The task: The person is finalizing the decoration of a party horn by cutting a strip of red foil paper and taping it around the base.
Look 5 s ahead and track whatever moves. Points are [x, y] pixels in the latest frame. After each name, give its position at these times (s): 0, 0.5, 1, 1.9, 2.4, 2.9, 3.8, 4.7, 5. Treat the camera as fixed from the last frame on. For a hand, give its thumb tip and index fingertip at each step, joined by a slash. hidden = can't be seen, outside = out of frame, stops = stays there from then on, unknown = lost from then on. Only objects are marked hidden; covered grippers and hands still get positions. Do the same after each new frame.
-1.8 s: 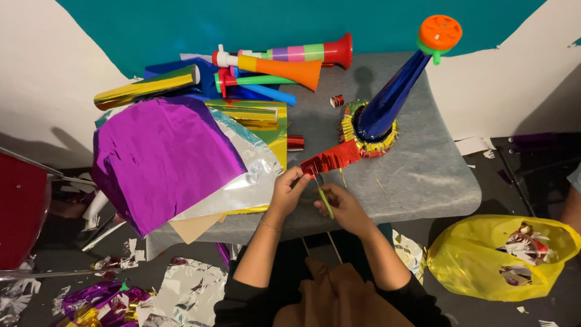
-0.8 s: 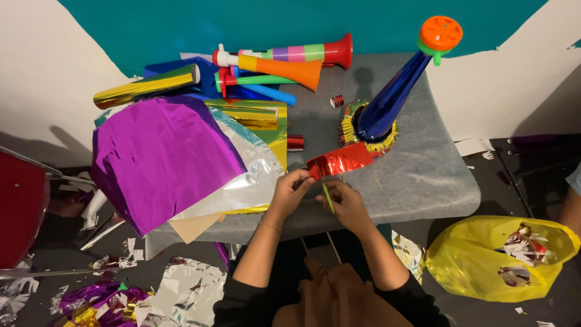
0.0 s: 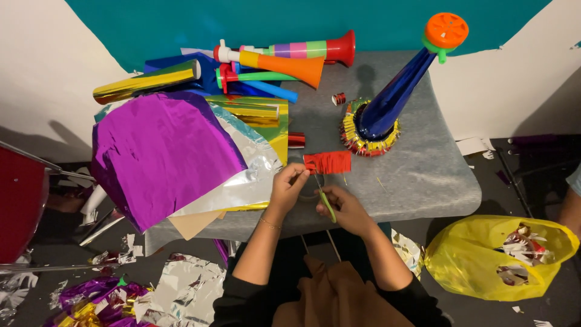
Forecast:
red fringed foil strip: [328, 163] [325, 161] [329, 158] [317, 159] [331, 162] [327, 165] [322, 162] [316, 145] [341, 162]
green-handled scissors: [324, 198] [324, 195] [324, 194] [320, 199] [317, 196] [318, 195] [319, 194] [393, 178] [419, 166]
left hand: [307, 172]/[308, 176] [310, 173]/[310, 178] [311, 174]/[310, 178] [301, 168]/[304, 170] [307, 172]/[307, 176] [309, 173]/[309, 177] [312, 174]/[311, 180] [294, 160]/[296, 162] [315, 170]/[312, 177]
right hand: [318, 207]/[319, 192] [318, 203]/[318, 190] [317, 199]/[318, 189] [314, 208]/[314, 194] [309, 204]/[309, 193] [308, 202]/[310, 193] [309, 198]/[312, 193] [396, 177]/[403, 174] [360, 162]/[359, 139]

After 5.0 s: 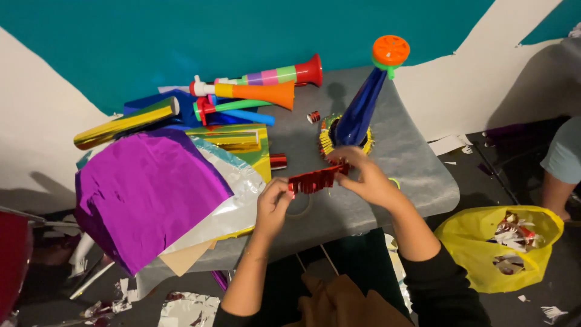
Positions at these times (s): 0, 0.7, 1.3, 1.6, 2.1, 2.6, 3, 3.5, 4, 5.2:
red fringed foil strip: [317, 179] [357, 102] [358, 100] [354, 101] [340, 101] [337, 103] [341, 98] [344, 104] [339, 105] [301, 140]
blue party horn with orange top: [360, 110] [360, 110] [360, 110] [360, 110] [339, 115] [337, 119] [337, 116] [345, 117] stops
left hand: [293, 190]/[291, 197] [341, 96]/[340, 91] [350, 87]/[356, 83] [368, 99]/[340, 78] [351, 99]/[341, 80] [353, 104]/[343, 83] [343, 98]/[334, 72] [351, 99]/[334, 79] [353, 102]/[340, 102] [340, 119]/[329, 111]
right hand: [334, 177]/[330, 155] [389, 103]/[384, 93] [372, 82]/[368, 83] [367, 91]/[365, 88] [354, 98]/[369, 85] [348, 100]/[356, 98] [355, 98]/[362, 102] [360, 104]/[364, 106] [365, 105]/[358, 98] [369, 158]/[369, 145]

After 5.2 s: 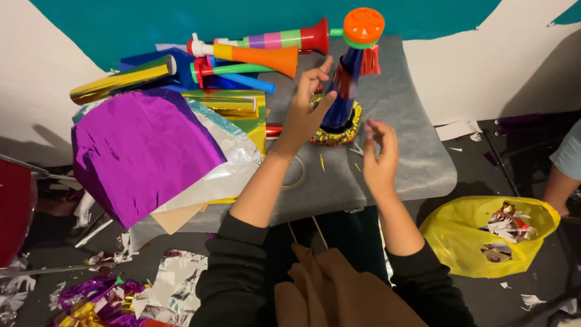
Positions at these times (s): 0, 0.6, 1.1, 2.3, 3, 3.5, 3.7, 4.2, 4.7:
green-handled scissors: [359, 151] [359, 151] [359, 151] [359, 151] [374, 159] [352, 172] [345, 169] [384, 149] [389, 151]
roll of clear tape: [290, 171] [294, 162] [307, 164] [309, 158] [309, 161] [316, 177] [318, 182] [314, 183] [316, 169]
silver foil sheet with teal edge: [232, 163] [232, 163] [240, 144] [213, 148] stops
left hand: [337, 89]/[327, 80] [244, 166]/[234, 157] [288, 184]/[275, 158] [293, 153]/[290, 153] [318, 155]/[311, 137] [318, 167]/[320, 140] [319, 167]/[322, 144] [317, 171]/[312, 142] [310, 161]/[294, 138]
right hand: [367, 135]/[369, 121] [307, 183]/[302, 177] [318, 179]/[314, 176] [317, 180]/[316, 174] [378, 174]/[382, 154] [361, 189]/[350, 160] [360, 179]/[349, 161] [387, 163]/[392, 142] [316, 178]/[309, 178]

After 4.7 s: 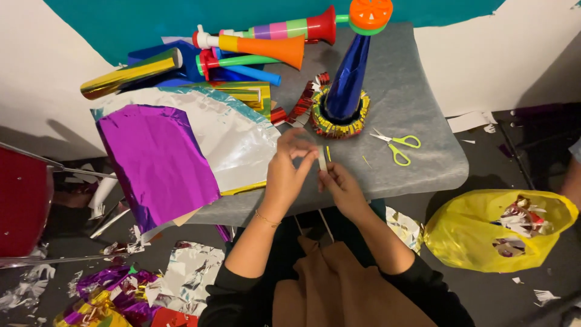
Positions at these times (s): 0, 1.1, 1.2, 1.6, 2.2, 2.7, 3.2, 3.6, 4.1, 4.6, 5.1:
red fringed foil strip: [302, 104] [302, 104] [302, 104] [302, 104] [302, 104] [312, 104] [354, 45] [342, 51] [378, 56] [360, 69] [365, 66]
roll of clear tape: [322, 163] [394, 142] stops
purple foil sheet: [155, 163] [155, 163] [147, 177] [141, 166] [218, 123] [217, 130] stops
small piece of clear tape: hidden hidden hidden [339, 172] [357, 166] [372, 161] hidden hidden hidden hidden [409, 52]
left hand: [316, 154]/[300, 131] [257, 172]/[243, 151] [182, 163]/[131, 162] [153, 154]/[154, 150] [275, 112]/[260, 104] [305, 100]/[300, 97] [351, 54]/[351, 48] [350, 58]/[349, 43] [336, 65]/[338, 54] [360, 74]/[350, 51] [368, 71]/[354, 48]
right hand: [322, 172]/[316, 172] [323, 173]/[323, 170] [337, 173]/[335, 168] [342, 176]/[341, 170] [373, 176]/[369, 171] [388, 174]/[390, 156] [384, 64]/[414, 10] [374, 70]/[389, 33] [360, 69]/[402, 39] [375, 68]/[407, 45] [377, 77]/[420, 55]

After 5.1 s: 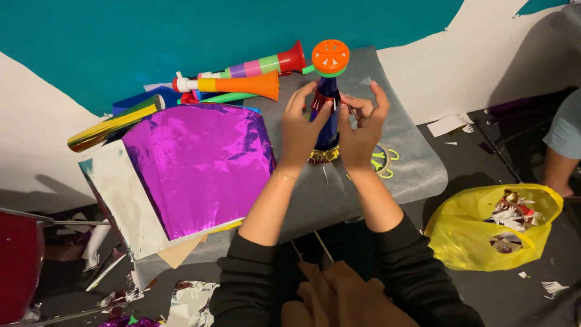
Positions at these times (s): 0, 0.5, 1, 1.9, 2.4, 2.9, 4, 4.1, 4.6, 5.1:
left hand: [331, 102]/[316, 82] [334, 105]/[317, 82] [329, 100]/[317, 81] [332, 102]/[323, 101] [329, 99]/[312, 95] [326, 100]/[305, 97] [327, 97]/[307, 91] [326, 98]/[308, 90] [324, 96]/[309, 91] [324, 95]/[300, 79]
right hand: [342, 106]/[376, 84] [339, 120]/[336, 100] [342, 119]/[363, 92] [331, 129]/[358, 92] [340, 118]/[359, 87] [329, 96]/[336, 100] [331, 85]/[351, 78] [337, 91]/[355, 75] [339, 85]/[343, 83] [335, 84]/[349, 86]

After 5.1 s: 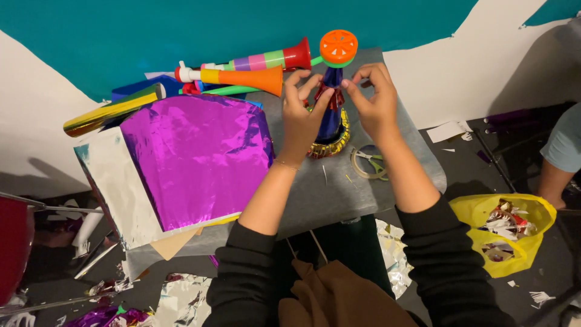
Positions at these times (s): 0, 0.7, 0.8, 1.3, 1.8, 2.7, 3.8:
blue party horn with orange top: [330, 104] [327, 106] [328, 106] [325, 105] [326, 104] [345, 102] [373, 22]
left hand: [331, 90]/[308, 74] [327, 89]/[313, 79] [327, 88]/[314, 79] [296, 114]/[285, 93] [342, 203]/[334, 181] [329, 204]/[329, 193] [312, 271]/[311, 268]
right hand: [343, 80]/[356, 82] [335, 86]/[342, 83] [339, 86]/[343, 83] [367, 105]/[365, 92] [307, 130]/[334, 98] [329, 132]/[354, 99] [352, 63]/[388, 30]

